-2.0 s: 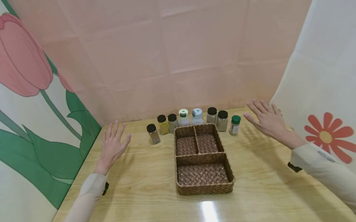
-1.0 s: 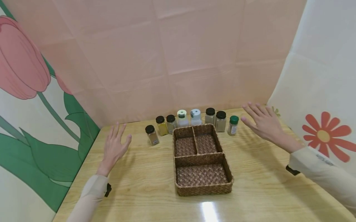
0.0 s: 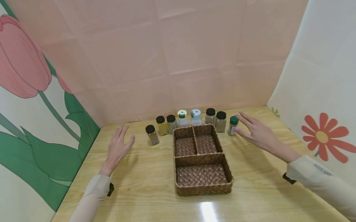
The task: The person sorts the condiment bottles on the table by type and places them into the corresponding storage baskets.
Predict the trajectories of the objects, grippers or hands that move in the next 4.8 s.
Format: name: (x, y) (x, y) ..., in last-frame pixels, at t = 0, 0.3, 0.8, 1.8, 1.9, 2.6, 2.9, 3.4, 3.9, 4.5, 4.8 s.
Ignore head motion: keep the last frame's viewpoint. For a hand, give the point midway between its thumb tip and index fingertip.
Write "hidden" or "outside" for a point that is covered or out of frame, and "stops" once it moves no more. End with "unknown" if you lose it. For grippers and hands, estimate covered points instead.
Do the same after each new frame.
left hand: (141, 131) (142, 131) (144, 131) (153, 130) (153, 129) (157, 127) (157, 127) (158, 127) (160, 128) stops
right hand: (245, 122) (240, 126) (235, 132) (229, 142) (228, 143) stops

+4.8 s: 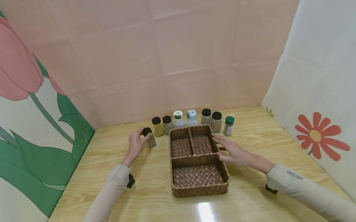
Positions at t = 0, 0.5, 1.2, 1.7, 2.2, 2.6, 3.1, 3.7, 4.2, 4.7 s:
black-capped jar of brown spice: (150, 138) (150, 135) (152, 131) (156, 128) (158, 126) (163, 124) (170, 125) (177, 131) (179, 134) (180, 135)
left hand: (158, 130) (159, 128) (160, 123) (164, 119) (167, 117) (171, 116) (179, 116) (186, 122) (190, 126) (191, 128)

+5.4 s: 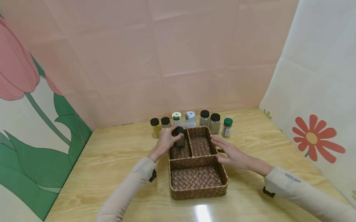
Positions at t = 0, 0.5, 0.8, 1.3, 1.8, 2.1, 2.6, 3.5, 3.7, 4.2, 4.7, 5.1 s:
left hand: (191, 129) (191, 130) (190, 129) (187, 127) (183, 127) (179, 127) (170, 126) (165, 120) stops

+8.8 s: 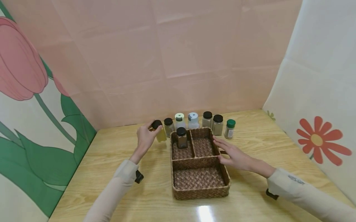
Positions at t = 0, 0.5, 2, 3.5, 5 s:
black-capped jar of yellow spice: (159, 131) (161, 131) (177, 138) (183, 146) (183, 147)
left hand: (168, 122) (170, 122) (187, 128) (193, 136) (192, 138)

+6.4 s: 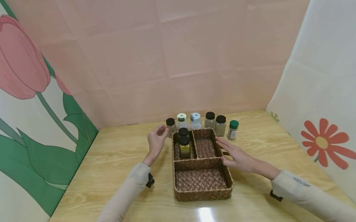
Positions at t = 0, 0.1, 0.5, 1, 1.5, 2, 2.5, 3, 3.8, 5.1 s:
black-capped jar of grey spice: (171, 127) (171, 127) (171, 127) (171, 127) (171, 127) (171, 126) (171, 127) (170, 126) (165, 126) (160, 127)
left hand: (176, 127) (176, 126) (176, 123) (177, 123) (181, 122) (182, 122) (182, 124) (181, 123) (177, 122) (170, 124)

